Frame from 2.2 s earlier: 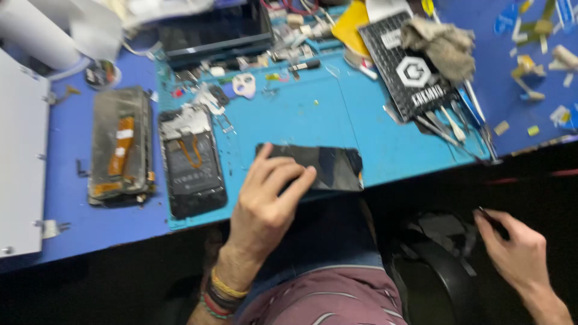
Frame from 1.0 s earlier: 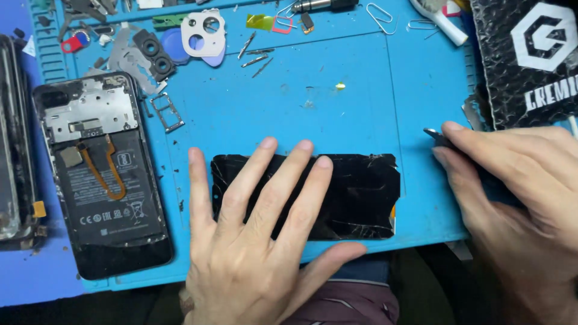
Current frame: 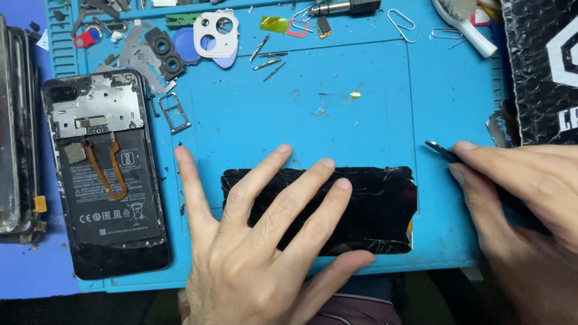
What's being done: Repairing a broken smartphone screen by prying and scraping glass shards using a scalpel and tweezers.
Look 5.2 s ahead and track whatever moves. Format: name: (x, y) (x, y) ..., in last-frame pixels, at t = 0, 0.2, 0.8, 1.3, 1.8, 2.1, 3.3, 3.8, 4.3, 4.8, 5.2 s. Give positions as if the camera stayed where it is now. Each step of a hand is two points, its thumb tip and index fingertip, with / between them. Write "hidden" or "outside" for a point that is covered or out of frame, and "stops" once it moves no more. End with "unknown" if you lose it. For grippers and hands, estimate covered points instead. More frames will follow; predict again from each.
cracked black phone screen: (320, 211) (316, 207) (320, 207) (320, 215) (314, 220) (309, 235) (308, 239) (308, 219) (309, 215) (310, 214) (312, 210)
steel scalpel: hidden hidden hidden hidden hidden hidden (549, 141) outside outside (538, 139) outside
left hand: (376, 250)/(351, 186) (375, 245)/(348, 182) (417, 243)/(359, 164) (405, 244)/(374, 169) (397, 258)/(368, 184) (397, 278)/(359, 193) (393, 279)/(355, 197) (397, 266)/(353, 179) (403, 260)/(355, 174) (404, 261)/(354, 173) (406, 263)/(361, 164)
right hand: (459, 159)/(465, 147) (454, 165)/(462, 147) (462, 155)/(469, 145) outside outside (569, 151)/outside outside outside unknown

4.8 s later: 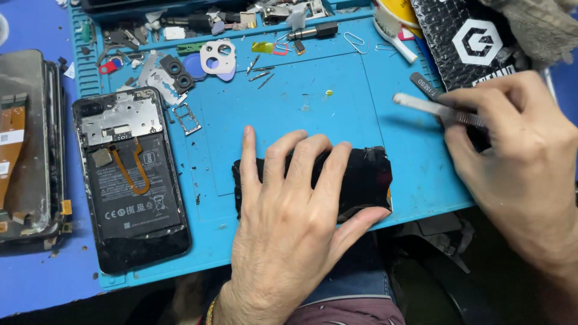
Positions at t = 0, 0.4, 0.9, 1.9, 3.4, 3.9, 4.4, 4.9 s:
steel scalpel: (461, 116) (474, 91) (426, 93) (423, 98) (422, 90) (424, 83) (434, 76) (476, 108)
left hand: (388, 212)/(342, 148) (391, 217)/(346, 142) (394, 208)/(348, 149) (388, 193)/(361, 149) (395, 206)/(357, 151) (397, 208)/(359, 151) (396, 212)/(360, 146) (394, 217)/(356, 145)
right hand: (456, 112)/(450, 95) (508, 60)/(486, 61) (436, 70)/(426, 86) (417, 92)/(415, 79) (407, 96)/(415, 81) (406, 93)/(415, 80) (417, 86)/(420, 72) (419, 96)/(447, 103)

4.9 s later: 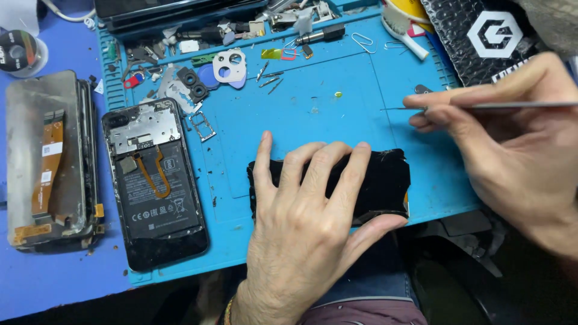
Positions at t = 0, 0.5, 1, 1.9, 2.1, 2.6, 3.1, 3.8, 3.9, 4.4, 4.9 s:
steel scalpel: (488, 107) (471, 196) (492, 142) (530, 217) (546, 180) (487, 99) (447, 95) (431, 92) (431, 92) (431, 92) (425, 89)
left hand: (405, 219)/(363, 149) (406, 218)/(363, 149) (405, 219)/(362, 149) (406, 222)/(362, 151) (404, 223)/(362, 152) (401, 214)/(357, 150) (402, 198)/(367, 152) (407, 197)/(373, 153) (406, 198)/(373, 153) stops
right hand: (427, 97)/(457, 102) (421, 170)/(412, 153) (422, 127)/(411, 117) (436, 169)/(419, 145) (472, 159)/(471, 172) (440, 113)/(449, 106) (419, 110)/(429, 70) (410, 111)/(429, 74) (411, 111)/(428, 73) (409, 113)/(427, 74) (404, 110)/(411, 67)

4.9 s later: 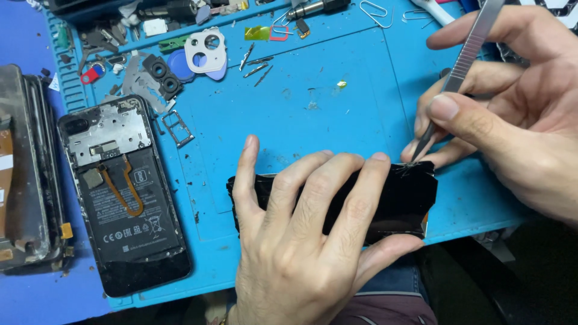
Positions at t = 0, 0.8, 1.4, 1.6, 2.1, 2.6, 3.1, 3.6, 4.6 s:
cracked black phone screen: (333, 204) (331, 206) (331, 205) (331, 205) (332, 206) (329, 206) (325, 219) (326, 240) (322, 233)
steel scalpel: (461, 70) (465, 65) (468, 65) (466, 65) (464, 66) (530, 61) (470, 154) (442, 162) (463, 102)
left hand: (429, 232)/(383, 158) (427, 231)/(379, 160) (426, 235)/(380, 158) (426, 234)/(378, 159) (426, 235)/(381, 158) (424, 238)/(375, 157) (424, 252)/(373, 167) (430, 283)/(376, 183) (423, 270)/(376, 178)
right hand: (430, 99)/(442, 40) (431, 96)/(442, 39) (434, 95)/(456, 42) (431, 95)/(452, 42) (429, 94)/(442, 45) (504, 67)/(508, 28) (419, 170)/(406, 144) (468, 160)/(419, 147) (430, 126)/(429, 125)

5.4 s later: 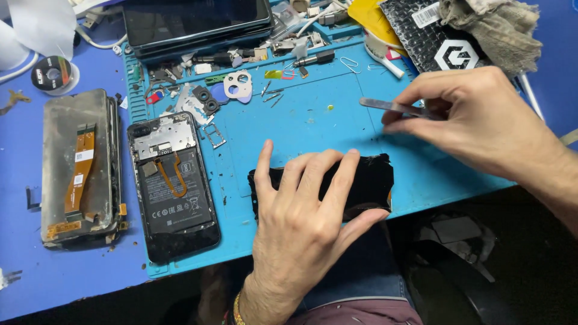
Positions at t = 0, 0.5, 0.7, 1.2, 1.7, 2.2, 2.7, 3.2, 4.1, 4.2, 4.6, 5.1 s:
cracked black phone screen: (322, 190) (323, 185) stops
steel scalpel: (415, 111) (484, 103) (464, 97) (417, 100) (419, 105) (422, 104) (424, 102) stops
left hand: (386, 208)/(353, 154) (389, 201)/(348, 150) (390, 197)/(349, 148) (387, 188)/(351, 145) (386, 188)/(353, 147) (388, 189)/(353, 148) stops
right hand: (386, 132)/(393, 121) (496, 59)/(481, 73) (449, 95)/(459, 78) (398, 110)/(405, 97) (402, 113)/(412, 95) (402, 114)/(413, 99) (401, 114)/(412, 103) (401, 114)/(415, 104) (406, 114)/(417, 97) (404, 116)/(416, 97) (398, 114)/(412, 101) (395, 115)/(410, 106)

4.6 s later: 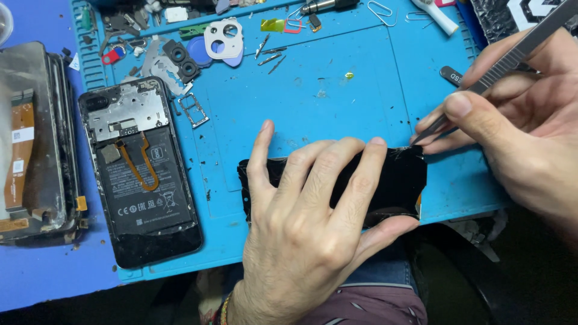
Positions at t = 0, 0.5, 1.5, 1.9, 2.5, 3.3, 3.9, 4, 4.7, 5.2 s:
cracked black phone screen: (332, 188) (331, 188) (332, 189) (332, 194) (337, 210) (345, 223) (329, 216) (335, 213) (329, 203) (331, 198)
steel scalpel: (493, 74) (489, 76) (497, 76) outside (466, 131) (428, 120) (488, 124) (470, 121) (525, 118) (478, 114)
left hand: (423, 213)/(377, 144) (422, 213)/(377, 145) (425, 212)/(377, 147) (424, 222)/(378, 150) (433, 242)/(390, 155) (449, 264)/(397, 173) (426, 258)/(370, 177) (427, 258)/(371, 176) (414, 243)/(363, 172) (399, 225)/(371, 170)
right hand: (444, 93)/(467, 74) (440, 94)/(463, 82) (441, 95)/(459, 81) outside/(575, 68) (424, 166)/(410, 150) (426, 129)/(426, 126) (437, 130)/(443, 124) (416, 131)/(426, 121) (544, 98)/(483, 128) (473, 92)/(438, 122)

